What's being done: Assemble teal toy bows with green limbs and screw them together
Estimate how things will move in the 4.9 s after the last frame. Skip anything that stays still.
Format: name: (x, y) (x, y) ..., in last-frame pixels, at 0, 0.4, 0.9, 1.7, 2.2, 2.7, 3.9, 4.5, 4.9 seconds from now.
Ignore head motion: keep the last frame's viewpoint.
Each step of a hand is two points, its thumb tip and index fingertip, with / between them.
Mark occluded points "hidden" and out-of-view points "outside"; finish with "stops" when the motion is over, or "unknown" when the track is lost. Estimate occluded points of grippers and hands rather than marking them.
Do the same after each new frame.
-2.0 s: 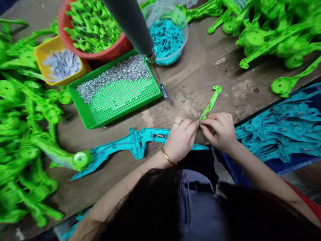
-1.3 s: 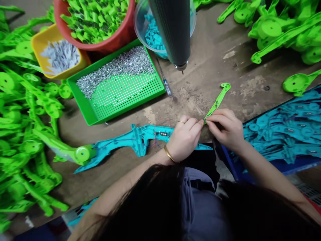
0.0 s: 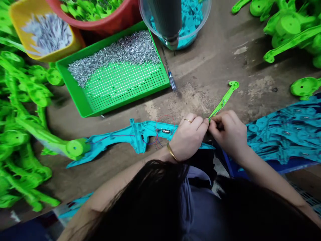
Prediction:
left hand: (207, 129)/(207, 122) (208, 127)/(207, 124) (205, 127)/(207, 121) (203, 127)/(210, 116) (204, 127)/(211, 117) (199, 138)/(196, 131) (203, 130)/(201, 130) (191, 129)/(196, 127) (191, 132)/(194, 127)
right hand: (212, 120)/(213, 124) (211, 129)/(206, 122) (222, 123)/(218, 117) (219, 112)/(218, 109) (221, 106)/(221, 103) (221, 116)/(219, 114) (210, 127)/(207, 125) (206, 123)/(206, 120) (206, 124)/(206, 121)

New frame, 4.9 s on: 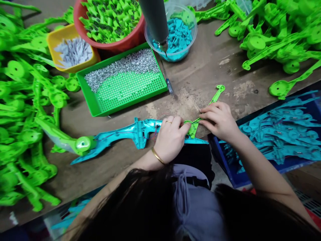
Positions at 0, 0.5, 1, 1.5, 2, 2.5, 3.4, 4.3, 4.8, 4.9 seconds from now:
green limb half with wire channel: (208, 109) (206, 110) (206, 109) (206, 108) (203, 108) stops
left hand: (186, 129)/(189, 126) (174, 134)/(178, 129) (176, 133)/(178, 130) (179, 134)/(184, 133) (176, 135)/(183, 132) (176, 135)/(184, 130) (173, 133)/(175, 129) (164, 129)/(171, 130) (166, 129)/(169, 130) (167, 128)/(169, 130)
right hand: (199, 122)/(199, 119) (198, 123)/(199, 120) (203, 121)/(202, 117) (203, 117)/(204, 117) (202, 120)/(199, 116) (201, 119)/(200, 118) (182, 133)/(184, 129) (174, 141)/(175, 129) (173, 142)/(175, 130) (173, 143)/(175, 129)

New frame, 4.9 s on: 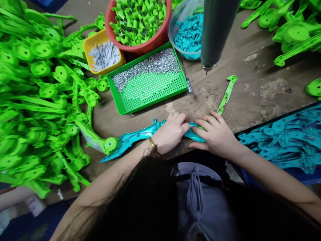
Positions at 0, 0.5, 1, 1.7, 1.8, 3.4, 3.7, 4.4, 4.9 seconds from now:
teal toy bow body: (158, 129) (158, 129) (158, 133) (151, 129) (150, 132) (154, 129) (158, 129) (152, 129) (158, 131)
translucent plastic limb insert: hidden hidden hidden hidden hidden hidden hidden outside (276, 71)
left hand: (185, 127)/(187, 129) (182, 131)/(191, 126) (222, 132)/(218, 119) (172, 140)/(173, 130) (144, 141)/(145, 136) (161, 137)/(160, 129) (156, 133)/(156, 131) (175, 135)/(176, 134) (221, 143)/(206, 117)
right hand: (191, 143)/(193, 129) (215, 123)/(214, 118) (220, 117)/(218, 115) (211, 97)/(213, 98) (202, 111)/(203, 110) (170, 132)/(166, 126) outside outside (254, 88)/(259, 84)

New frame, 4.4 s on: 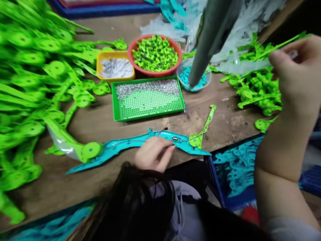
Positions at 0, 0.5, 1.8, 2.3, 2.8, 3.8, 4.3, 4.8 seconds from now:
teal toy bow body: (153, 137) (151, 142) stops
translucent plastic limb insert: (246, 66) (239, 110) (212, 128) stops
left hand: (173, 145)/(173, 144) (206, 157)/(195, 134) (206, 158)/(196, 135) (206, 158)/(197, 140) (206, 157)/(197, 140) (206, 157)/(197, 140) (206, 158)/(197, 140) (204, 157)/(205, 141)
right hand: (265, 58)/(266, 54) (228, 118)/(231, 116) (207, 131)/(210, 129) (207, 131)/(212, 127) (208, 130)/(212, 126) (209, 132)/(218, 118) (208, 131)/(215, 117) (209, 134)/(217, 117)

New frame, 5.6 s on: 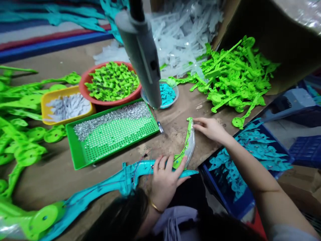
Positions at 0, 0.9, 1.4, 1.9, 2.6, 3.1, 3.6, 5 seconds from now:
teal toy bow body: (128, 177) (126, 182) (126, 185) (129, 180) (128, 179) (128, 179) (127, 178) (124, 179)
green limb half with wire channel: (186, 145) (190, 139) (185, 146) (186, 142) (185, 141) (187, 143) (188, 142) (202, 140)
green limb cover half: hidden (234, 102) (191, 156) (186, 145) (186, 145) (187, 143) (189, 141) (202, 137)
left hand: (187, 175)/(186, 158) (194, 164)/(187, 143) (184, 176)/(182, 164) (176, 181)/(169, 170) (186, 179)/(177, 166) (192, 180)/(187, 162) (188, 178)/(187, 165) (195, 159)/(189, 157)
right hand: (196, 122)/(195, 117) (266, 68)/(257, 71) (188, 184)/(177, 161) (182, 176)/(173, 158) (185, 175)/(172, 152) (188, 171)/(175, 150) (192, 122)/(191, 117) (193, 154)/(192, 146)

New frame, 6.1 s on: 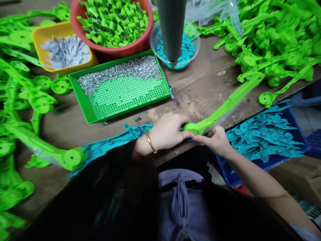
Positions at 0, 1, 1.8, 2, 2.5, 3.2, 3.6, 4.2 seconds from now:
teal toy bow body: (131, 134) (135, 142) (143, 137) (143, 137) (148, 137) (151, 134) stops
green limb half with wire channel: (221, 114) (207, 116) (207, 113) stops
translucent plastic limb insert: (224, 118) (211, 119) (203, 123) stops
green limb cover half: (221, 111) (207, 115) (207, 112) stops
left hand: (194, 134)/(185, 131) (159, 151)/(161, 146) (150, 144)/(152, 145) (146, 140)/(151, 139) (150, 132)/(155, 131) (151, 135)/(157, 134) stops
right hand: (193, 141)/(192, 132) (217, 86)/(219, 87) (153, 121)/(154, 122) (149, 125)/(152, 124) (144, 136)/(139, 134) (144, 136)/(148, 132) (151, 136)/(148, 132) (149, 134)/(149, 130)

